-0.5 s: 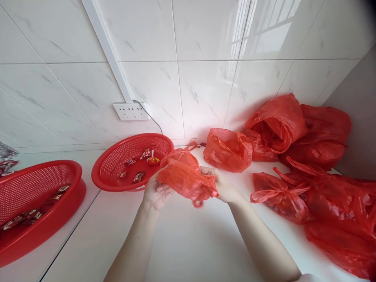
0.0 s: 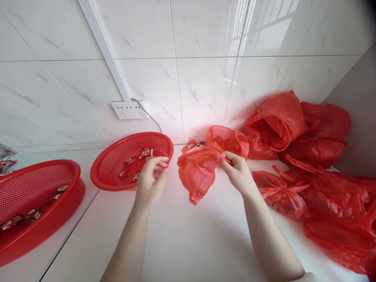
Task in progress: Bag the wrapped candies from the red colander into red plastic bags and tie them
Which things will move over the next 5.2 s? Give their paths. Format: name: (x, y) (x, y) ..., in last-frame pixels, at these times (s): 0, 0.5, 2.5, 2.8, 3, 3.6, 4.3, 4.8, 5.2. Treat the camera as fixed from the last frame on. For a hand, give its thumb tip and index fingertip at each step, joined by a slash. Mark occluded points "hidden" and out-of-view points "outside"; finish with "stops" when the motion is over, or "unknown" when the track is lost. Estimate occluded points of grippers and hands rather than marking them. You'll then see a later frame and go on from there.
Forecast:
thin red plastic bag: (197, 171) (212, 174) (194, 210) (192, 217) (184, 225) (177, 212) stops
round red plastic colander: (132, 161) (132, 161) (132, 161) (132, 161) (132, 161) (134, 154) (186, 152) (169, 152) (136, 143)
red wrapped candy packet: (152, 160) (152, 160) (152, 160) (152, 160) (152, 160) (155, 152) (196, 168) (201, 163) (197, 169)
small bunch of wrapped candies: (134, 162) (134, 162) (134, 162) (134, 162) (134, 162) (134, 153) (177, 169) (176, 172) (160, 163)
left hand: (167, 171)/(168, 160) (195, 179)/(194, 190) (180, 217)/(183, 186) (188, 217)/(188, 200) (142, 176)/(153, 193) (139, 189)/(141, 185) (178, 197)/(182, 191) (171, 191)/(171, 187) (158, 187)/(155, 181)
right hand: (217, 157)/(221, 167) (222, 162)/(225, 169) (215, 212)/(200, 194) unknown

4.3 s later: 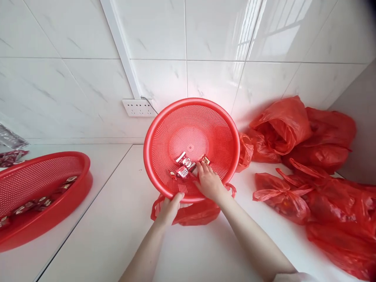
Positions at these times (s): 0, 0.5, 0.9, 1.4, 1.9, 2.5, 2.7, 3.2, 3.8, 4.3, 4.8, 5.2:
round red plastic colander: (192, 150) (176, 149) (145, 138) (137, 139) (175, 144) (174, 145) (161, 142) (190, 145) (141, 139) (164, 138) (181, 145) (162, 142)
red wrapped candy packet: (200, 166) (206, 160) (202, 165) (193, 188) (185, 204) stops
small bunch of wrapped candies: (183, 165) (181, 168) (166, 159) (160, 160) (182, 166) (180, 172) (172, 169) (187, 173) (164, 165) (176, 167) (186, 179) (177, 172)
left hand: (183, 191)/(187, 187) (176, 186)/(176, 183) (164, 181)/(161, 175) (158, 180)/(158, 176) (176, 186)/(175, 182) (176, 185)/(176, 178) (171, 183)/(169, 175) (183, 189)/(181, 180) (161, 180)/(158, 172) (170, 184)/(168, 176) (174, 187)/(175, 182) (167, 183)/(165, 178)
right hand: (196, 179)/(196, 163) (200, 164)/(200, 161) (200, 165)/(195, 165) (195, 191)/(189, 193) (193, 175)/(188, 169) (187, 183)/(185, 173) (187, 183)/(187, 185) (185, 181)/(186, 170) (189, 186)/(180, 185) (200, 167)/(197, 169) (197, 183)/(191, 177) (200, 178)/(191, 177)

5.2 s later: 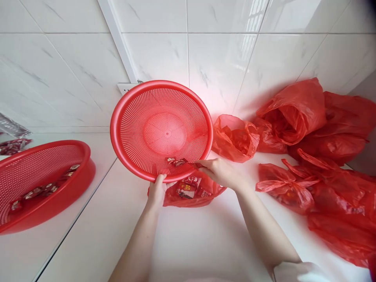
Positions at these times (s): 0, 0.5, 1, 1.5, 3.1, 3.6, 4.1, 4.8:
thin red plastic bag: (190, 192) (190, 192) (190, 192) (190, 192) (190, 192) (190, 192) (190, 192) (172, 199)
round red plastic colander: (162, 131) (166, 132) (177, 136) (149, 131) outside outside outside outside
round red plastic colander: (39, 184) (39, 184) (39, 184) (39, 184) hidden (133, 146) stops
small bunch of wrapped candies: (177, 162) (180, 162) (186, 179) (186, 188) hidden (190, 187) stops
left hand: (167, 173)/(166, 168) (170, 174)/(170, 169) (174, 176)/(176, 172) (160, 173)/(160, 171) unknown
right hand: (201, 168)/(192, 167) (192, 176)/(186, 172) (190, 187)/(179, 179) (196, 189)/(189, 184) (179, 212)/(177, 200) (68, 259)/(76, 230) (42, 236)/(61, 195) (199, 179)/(198, 163)

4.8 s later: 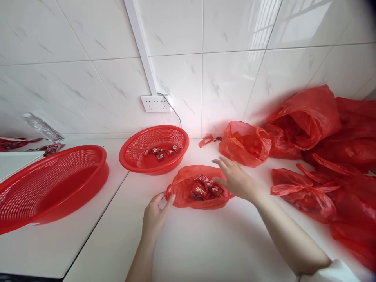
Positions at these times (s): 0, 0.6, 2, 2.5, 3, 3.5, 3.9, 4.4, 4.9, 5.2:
thin red plastic bag: (200, 188) (224, 167) (208, 183) (207, 183) (215, 175) (212, 166) (227, 184) (218, 184) (370, 207) (357, 203)
left hand: (171, 195)/(169, 194) (166, 155)/(167, 147) (208, 166)/(212, 165) (199, 160)/(204, 157) (189, 158)/(196, 153) (169, 161)/(174, 146) (188, 171)/(192, 160) (193, 166)/(192, 161) (192, 166)/(189, 162) (195, 167)/(193, 164)
right hand: (216, 179)/(213, 165) (256, 123)/(259, 121) (223, 168)/(217, 162) (211, 159)/(204, 157) (226, 143)/(227, 159) (276, 128)/(258, 144) (252, 140)/(251, 151) (232, 192)/(220, 178) (360, 186)/(354, 175) (279, 153)/(268, 149)

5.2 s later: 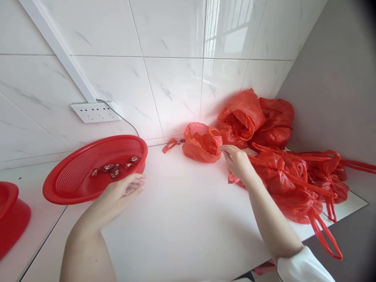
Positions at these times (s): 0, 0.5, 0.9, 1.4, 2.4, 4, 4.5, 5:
red plastic bag stuffed with spare bags: (202, 143) (200, 146) (187, 135) (179, 150) stops
thin red plastic bag: hidden hidden (201, 129) (163, 120) (160, 179) (169, 199) (167, 205) (157, 211)
left hand: (146, 184)/(147, 179) (140, 188)/(143, 182) (145, 189)/(149, 183) (139, 179)/(141, 157) unknown
right hand: (224, 151)/(217, 148) (205, 135)/(207, 138) (206, 124)/(207, 128) (201, 152)/(199, 156) (178, 174)/(168, 175) (193, 203)/(175, 191) (185, 203)/(176, 188) (161, 202)/(153, 195)

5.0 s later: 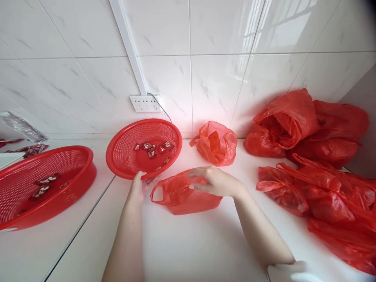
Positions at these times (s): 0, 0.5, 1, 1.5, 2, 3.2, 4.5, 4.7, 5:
thin red plastic bag: (188, 193) (197, 187) stops
round red plastic colander: (144, 149) (151, 130) (173, 136) (167, 136) (161, 134) (176, 136) (157, 129) (180, 133) (183, 137)
dark red wrapped candy packet: hidden hidden (229, 257) (230, 261) (213, 208) hidden (200, 182) (200, 182) hidden
small bunch of wrapped candies: (153, 148) (171, 151) (187, 160) (184, 158) (182, 157) (188, 158) (181, 153) (192, 159) (190, 166)
left hand: (148, 173)/(151, 170) (162, 176)/(163, 171) (173, 177)/(173, 175) (170, 175)/(171, 169) (167, 174)/(167, 167) (176, 178)/(174, 168) (170, 175)/(165, 165) (179, 181)/(178, 173) (181, 180)/(180, 171)
right hand: (193, 187)/(185, 178) (205, 176)/(198, 171) (199, 175)/(194, 170) (243, 270)/(234, 258) (224, 213)/(217, 204) (198, 168)/(193, 164) (201, 160)/(199, 156) (195, 166)/(198, 149) (199, 170)/(192, 161)

